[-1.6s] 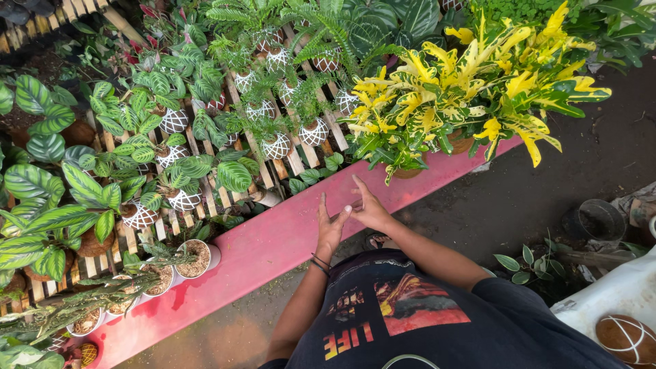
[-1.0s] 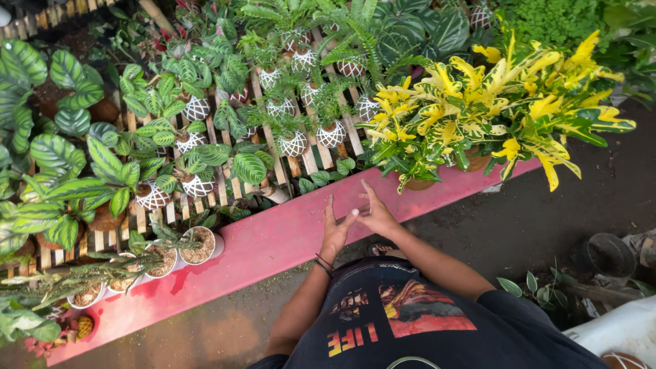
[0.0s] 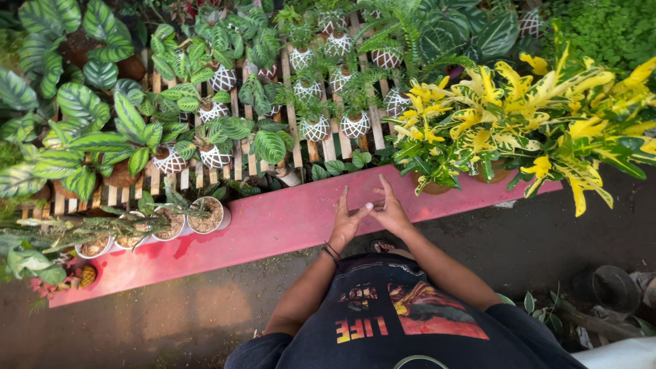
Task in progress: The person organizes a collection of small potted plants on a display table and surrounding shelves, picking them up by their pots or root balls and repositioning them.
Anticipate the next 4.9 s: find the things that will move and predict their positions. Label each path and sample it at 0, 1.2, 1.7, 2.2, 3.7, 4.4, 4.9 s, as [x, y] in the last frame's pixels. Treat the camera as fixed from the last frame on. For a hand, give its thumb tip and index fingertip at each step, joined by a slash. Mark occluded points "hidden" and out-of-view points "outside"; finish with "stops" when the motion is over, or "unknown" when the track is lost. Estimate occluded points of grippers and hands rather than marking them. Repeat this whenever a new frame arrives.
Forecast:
left hand: [370, 206]/[343, 187] [372, 209]/[344, 188] [371, 210]/[344, 190] [371, 210]/[344, 189] [355, 211]/[328, 192] [340, 215]/[316, 200] [325, 198]/[303, 191]
right hand: [367, 210]/[383, 174] [367, 212]/[383, 176] [367, 213]/[383, 177] [366, 212]/[382, 177] [351, 212]/[364, 176] [337, 218]/[347, 182] [344, 173]/[358, 148]

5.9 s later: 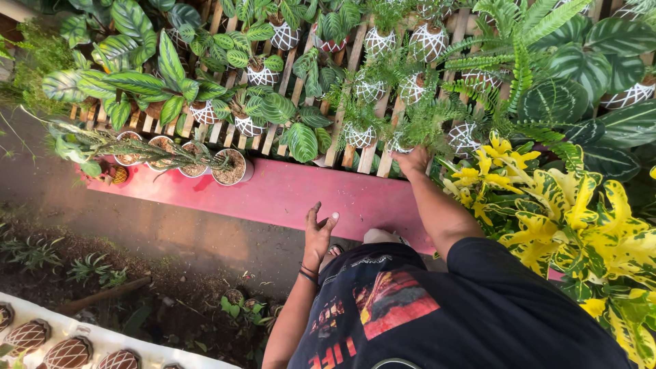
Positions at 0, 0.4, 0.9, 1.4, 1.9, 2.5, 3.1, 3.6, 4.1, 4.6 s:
feathery asparagus fern in white-netted ball: [408, 138] [371, 183] [301, 219] [205, 272] [265, 239] [320, 212] [326, 207] [326, 202] [321, 204] [316, 213]
long-frond sword fern in white-netted ball: [467, 132] [467, 132] [467, 132] [467, 132] [467, 132] [467, 132] [471, 125] [450, 144] [410, 154] [390, 160]
left hand: [335, 215]/[318, 203] [350, 223]/[329, 201] [323, 240]/[295, 214] [228, 282]/[210, 263] [277, 257]/[270, 229] [327, 232]/[315, 208] [333, 229]/[317, 206] [333, 223]/[317, 201] [328, 226]/[315, 202] [324, 232]/[309, 209]
right hand: [388, 153]/[420, 144] [360, 200]/[375, 179] [311, 239]/[311, 202] [233, 261]/[236, 237] [321, 211]/[326, 205] [412, 144]/[432, 143] [447, 131]/[476, 141] [430, 131]/[460, 119] [393, 155]/[407, 128] [382, 162]/[392, 133]

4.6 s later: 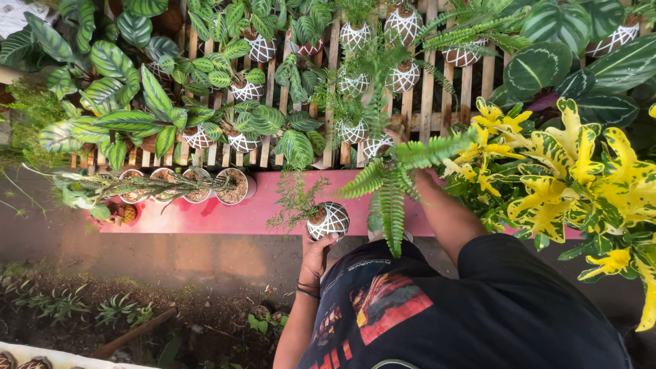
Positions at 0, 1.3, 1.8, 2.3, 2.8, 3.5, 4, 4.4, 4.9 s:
feathery asparagus fern in white-netted ball: [322, 218] [324, 207] [333, 207] [328, 217] [357, 234] [492, 314] [578, 365] [587, 367] [448, 276]
long-frond sword fern in white-netted ball: [385, 153] [445, 107] [440, 107] [457, 108] stops
left hand: [334, 236]/[316, 215] [338, 225]/[320, 205] [345, 227]/[329, 205] [340, 237]/[326, 213] [355, 262]/[360, 235] [468, 333]/[482, 310] outside/[569, 345] outside/[585, 346] [434, 304]/[436, 257]
right hand: [378, 156]/[383, 126] [434, 116]/[472, 106] [425, 123]/[472, 112] [359, 192]/[356, 184] [350, 258]/[371, 223] [479, 337]/[505, 312] outside/[593, 366] outside/[599, 365] [439, 297]/[463, 266]

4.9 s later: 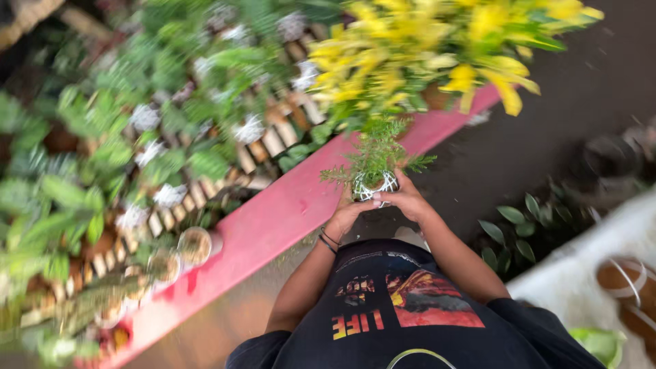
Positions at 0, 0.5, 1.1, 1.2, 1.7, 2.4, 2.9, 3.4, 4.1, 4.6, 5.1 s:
feathery asparagus fern in white-netted ball: [374, 177] [265, 243] [253, 298] [248, 303] [204, 347] outside outside [92, 346] [139, 307] [281, 283] [379, 251]
broad striped-leaf calathea in white-netted ball: [116, 213] [116, 213] [116, 213] [116, 213] [116, 213] [116, 213] [127, 202] [107, 213] [190, 279] [329, 302] [436, 287]
left hand: [377, 204]/[360, 172] [277, 246]/[273, 237] [268, 287]/[253, 295] [262, 293]/[246, 302] [213, 337]/[202, 339] outside [113, 363]/[110, 368] [100, 341]/[99, 335] [146, 321]/[146, 302] [284, 301]/[285, 276] [381, 269]/[377, 243]
right hand: [375, 195]/[381, 163] [271, 242]/[262, 225] [258, 293]/[243, 282] [251, 299]/[237, 286] [207, 337]/[199, 320] [141, 233]/[148, 218] [122, 222]/[137, 202] [100, 226]/[112, 221] [193, 290]/[211, 269] [313, 304]/[337, 293] [413, 283]/[430, 280]

